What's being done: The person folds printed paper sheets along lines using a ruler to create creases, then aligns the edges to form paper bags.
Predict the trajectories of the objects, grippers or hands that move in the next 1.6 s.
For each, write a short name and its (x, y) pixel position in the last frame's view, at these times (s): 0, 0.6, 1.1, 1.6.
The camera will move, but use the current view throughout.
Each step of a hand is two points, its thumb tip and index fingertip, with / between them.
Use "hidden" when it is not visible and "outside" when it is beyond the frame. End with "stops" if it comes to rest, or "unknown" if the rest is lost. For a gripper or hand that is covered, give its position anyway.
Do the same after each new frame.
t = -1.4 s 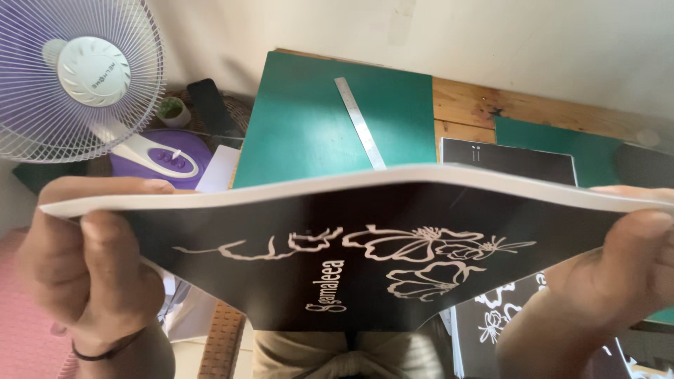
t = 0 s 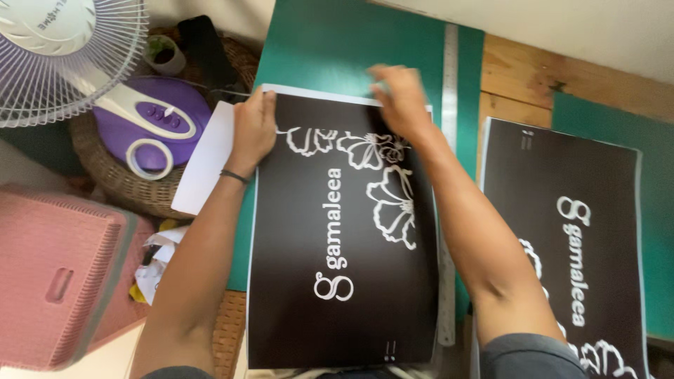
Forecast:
left hand: (273, 90)/(276, 92) (311, 104)/(312, 82) (310, 130)/(306, 100) (310, 136)/(304, 104)
right hand: (374, 92)/(372, 75) (324, 109)/(322, 101) (329, 116)/(321, 103) (332, 119)/(324, 106)

